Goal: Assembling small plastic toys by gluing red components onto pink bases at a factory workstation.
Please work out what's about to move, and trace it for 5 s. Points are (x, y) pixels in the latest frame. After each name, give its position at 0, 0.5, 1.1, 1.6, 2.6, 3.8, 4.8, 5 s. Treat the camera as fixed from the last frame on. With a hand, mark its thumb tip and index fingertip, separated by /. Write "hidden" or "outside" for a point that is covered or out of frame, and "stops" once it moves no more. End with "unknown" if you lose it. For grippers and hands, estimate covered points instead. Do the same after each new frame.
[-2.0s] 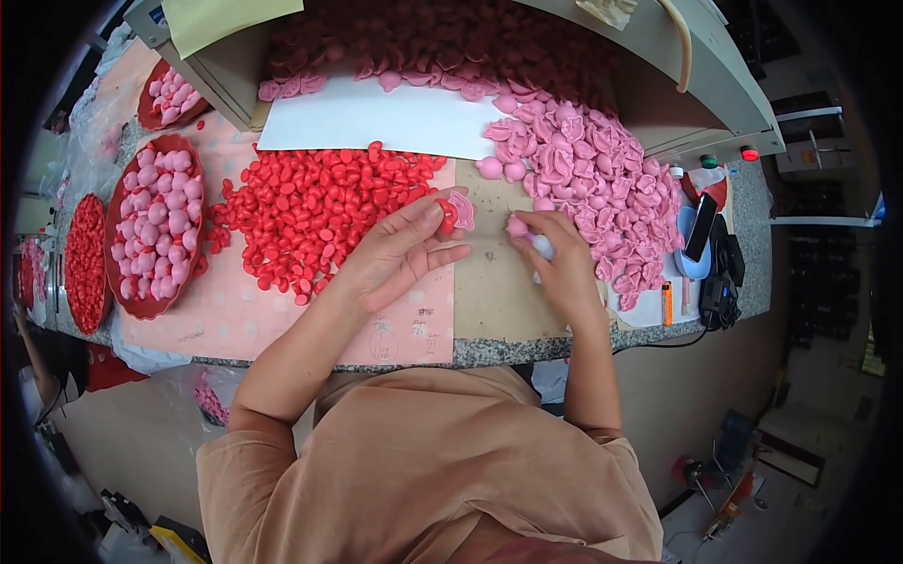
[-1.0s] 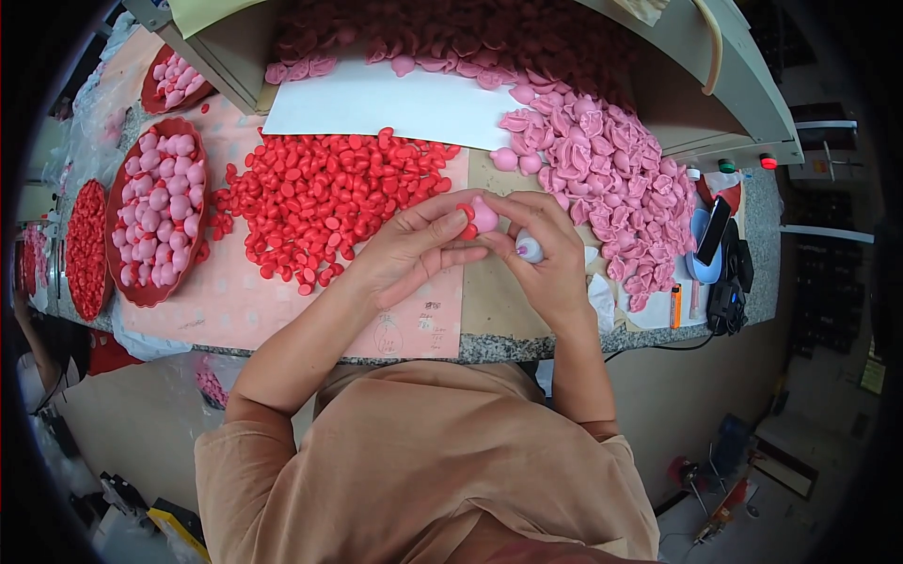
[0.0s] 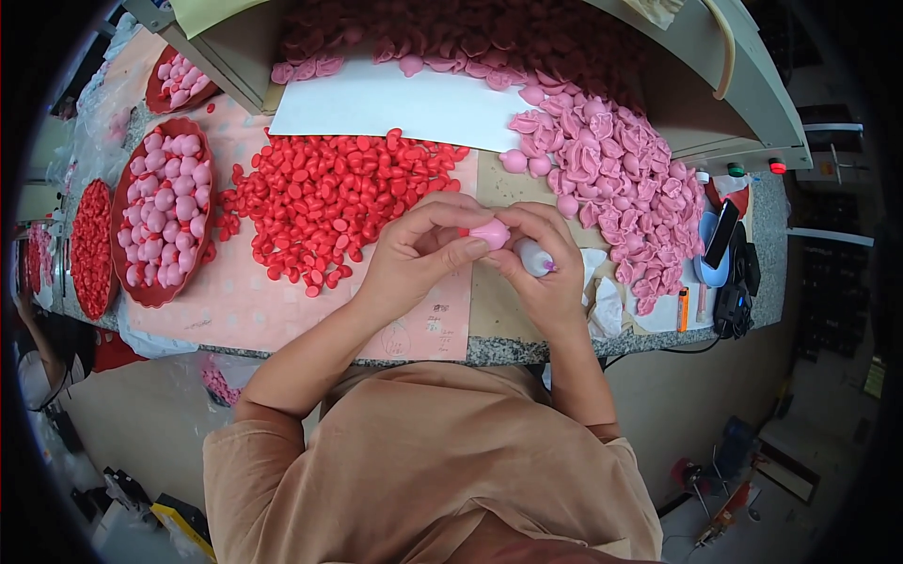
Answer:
small glue bottle with purple nozzle: (536, 259) (523, 240) (520, 238) (512, 243) (507, 230) (513, 227) stops
pink half shell with red feet: (478, 234) (453, 219) (451, 215) (452, 215) (441, 199) (465, 201) (459, 204) (455, 199)
pink domed half shell: (491, 234) (456, 216) (452, 212) (456, 212) (444, 197) (470, 208) (458, 203) (458, 202)
left hand: (475, 251)/(485, 220) (425, 232)/(435, 198) (423, 226)/(435, 194) (428, 225)/(438, 198) (425, 201)/(431, 176) (457, 225)/(455, 188) (448, 224)/(447, 189) (452, 224)/(451, 183)
right hand: (487, 257)/(499, 218) (467, 240)/(470, 208) (471, 231)/(477, 212) (454, 239)/(465, 196) (458, 222)/(468, 206) (476, 218)/(465, 185) stops

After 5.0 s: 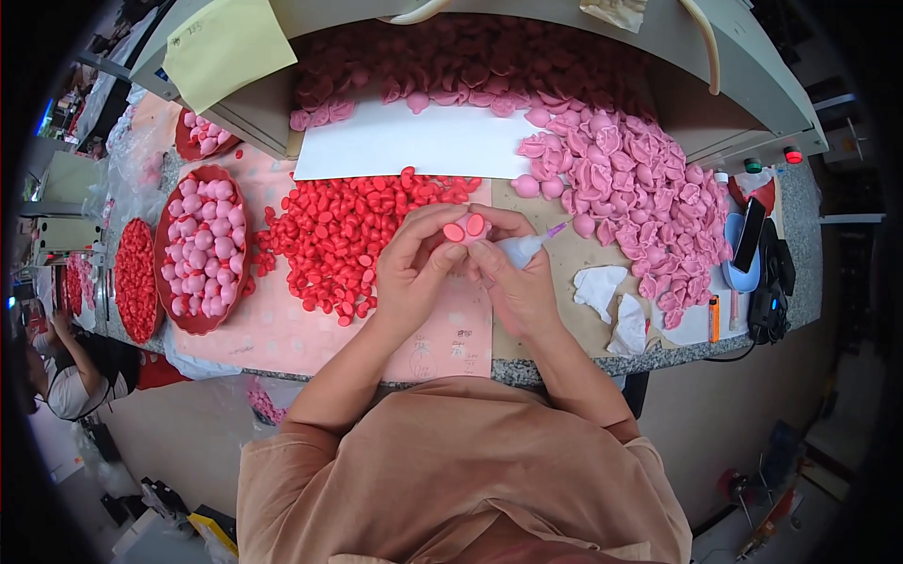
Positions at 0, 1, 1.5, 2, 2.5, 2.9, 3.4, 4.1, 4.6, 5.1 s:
small glue bottle with purple nozzle: (521, 250) (523, 261) (523, 260) (522, 260) (518, 263) (515, 262) (502, 250) (520, 239) stops
pink half shell with red feet: (464, 230) (465, 243) (467, 243) (462, 241) (452, 236) (452, 235) (462, 220) (467, 238) (465, 248) (465, 247)
left hand: (463, 254)/(458, 215) (467, 262)/(464, 230) (468, 259)/(468, 227) (467, 261)/(462, 227) (456, 255)/(458, 221) (459, 253)/(456, 217) (461, 244)/(452, 206) (448, 233)/(458, 221) (454, 247)/(459, 233) (454, 249)/(460, 234)
right hand: (478, 246)/(474, 211) (490, 254)/(488, 239) (493, 252)/(493, 238) (490, 253)/(490, 238) (473, 251)/(472, 224) (471, 253)/(469, 223) (481, 229)/(457, 210) (485, 237)/(472, 214) (479, 252)/(466, 230) (477, 251)/(464, 231)

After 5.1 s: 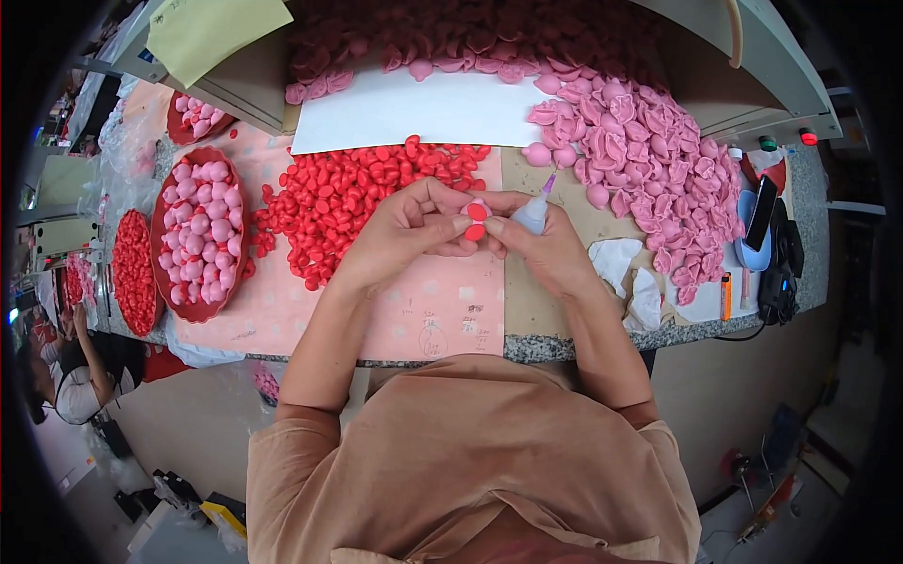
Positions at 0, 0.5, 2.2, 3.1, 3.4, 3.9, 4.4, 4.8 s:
small glue bottle with purple nozzle: (531, 216) (529, 218) (524, 223) (540, 232) (539, 219) (542, 200) (526, 208) (568, 204)
pink half shell with red feet: (476, 219) (474, 220) (464, 204) (181, 265) hidden hidden hidden hidden
pink domed half shell: (476, 214) (474, 214) (473, 210) (185, 266) hidden hidden hidden hidden
pink hollow half shell: hidden hidden hidden hidden hidden (381, 71) (404, 118) (426, 164)
red plastic feet piece: hidden hidden hidden hidden hidden hidden (488, 195) (509, 181)
left hand: (464, 220)/(470, 205) (462, 222)/(467, 206) (462, 216)/(475, 186) (188, 246)/(172, 242) (301, 131)/(286, 106) (396, 82)/(387, 55) (434, 164)/(439, 164) (485, 194)/(492, 196)
right hand: (488, 222)/(474, 202) (486, 226)/(472, 203) (501, 197)/(479, 213) (528, 205)/(492, 209) (497, 209)/(500, 193) (505, 203)/(519, 192) (500, 198)/(500, 184) (518, 193)/(515, 172)

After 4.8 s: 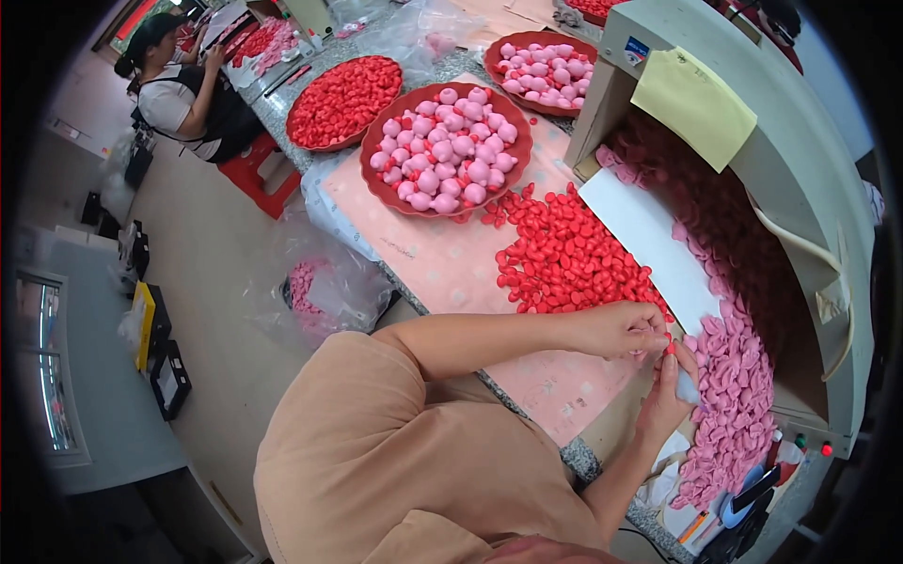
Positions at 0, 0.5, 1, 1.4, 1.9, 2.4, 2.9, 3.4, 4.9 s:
small glue bottle with purple nozzle: (686, 388) (683, 392) (672, 383) (667, 379) (668, 378) (667, 380) (677, 384) (670, 378) (669, 365)
pink hollow half shell: (647, 293) (629, 344) (648, 325) (651, 329) (655, 335) hidden hidden hidden (653, 292)
red plastic feet piece: (669, 345) (674, 356) (657, 347) (656, 344) (654, 345) (654, 350) (661, 358) (659, 353) (644, 302)
left hand: (664, 343)/(660, 346) (653, 326)/(659, 338) (650, 318)/(667, 308) (654, 335)/(672, 322) (655, 334)/(664, 327) (654, 340)/(665, 331) (661, 345)/(666, 348) (660, 342)/(666, 356) (643, 275)/(662, 276)
right hand: (668, 357)/(675, 344) (665, 358)/(676, 344) (654, 354)/(663, 335) (648, 351)/(656, 334) (653, 352)/(651, 338) (650, 353)/(644, 341) (657, 358)/(651, 347) (654, 354)/(649, 349) (650, 358)/(652, 344)

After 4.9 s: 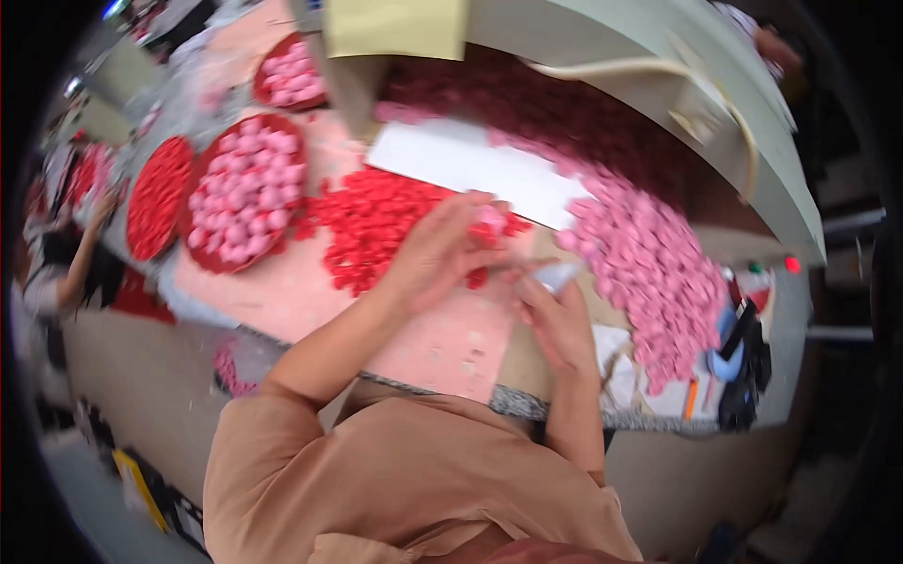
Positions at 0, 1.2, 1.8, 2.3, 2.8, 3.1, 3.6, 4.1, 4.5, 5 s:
small glue bottle with purple nozzle: (555, 276) (637, 276) (632, 285) (601, 292) stops
pink hollow half shell: (488, 217) (539, 262) (530, 265) (528, 278) (529, 280) (529, 280) (529, 281) (530, 280) (529, 275) (531, 269)
red plastic feet piece: (483, 233) (525, 265) (515, 262) (516, 272) stops
left hand: (464, 208)/(493, 196) (519, 254)/(540, 240) (507, 249)/(533, 247) (508, 261)/(529, 261) (510, 262)/(531, 262) (509, 261)/(531, 263) (507, 262)/(531, 266) (508, 259)/(531, 265) (509, 258)/(530, 260) (512, 258)/(530, 251)
right hand: (528, 281)/(525, 265) (627, 296)/(626, 238) (650, 292)/(628, 276) (591, 295)/(606, 282) (585, 293)/(602, 282) (582, 292)/(600, 281) stops

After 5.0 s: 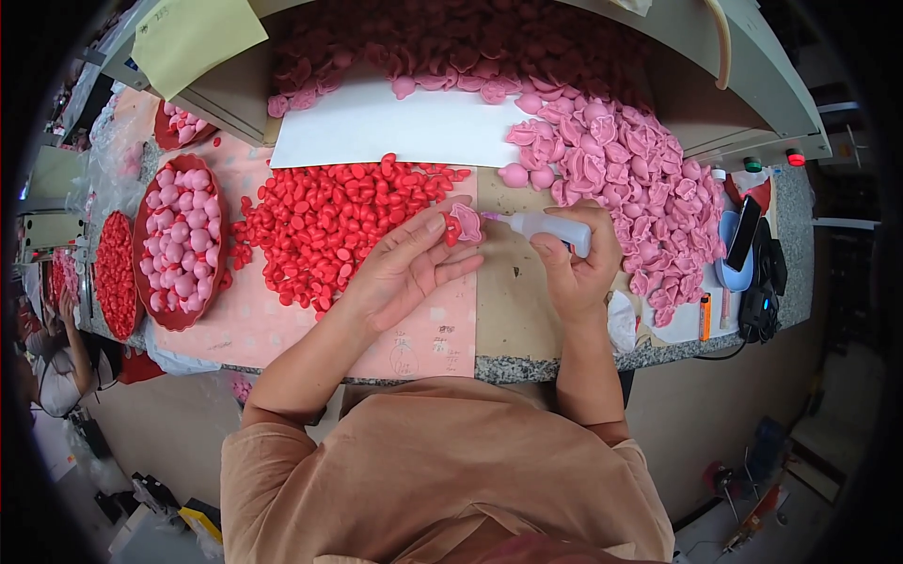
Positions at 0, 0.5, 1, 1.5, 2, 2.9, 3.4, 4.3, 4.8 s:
pink hollow half shell: (467, 223) (465, 215) (458, 207) (453, 206) (452, 204) (454, 204) (456, 203) (461, 211) (469, 220)
left hand: (437, 219)/(463, 201) (442, 227)/(460, 192) (437, 224)/(454, 184) (433, 223)/(453, 183) (432, 223)/(449, 182) (433, 221)/(450, 182) (434, 218)/(452, 181) (439, 221)/(459, 189) (443, 224)/(468, 197)
right hand: (523, 238)/(552, 217) (527, 237)/(556, 216) (520, 240)/(554, 216) (522, 240)/(559, 216) (519, 241)/(556, 217) (507, 255)/(541, 222) (534, 237)/(556, 217) (548, 234)/(558, 214) (530, 228)/(548, 210)

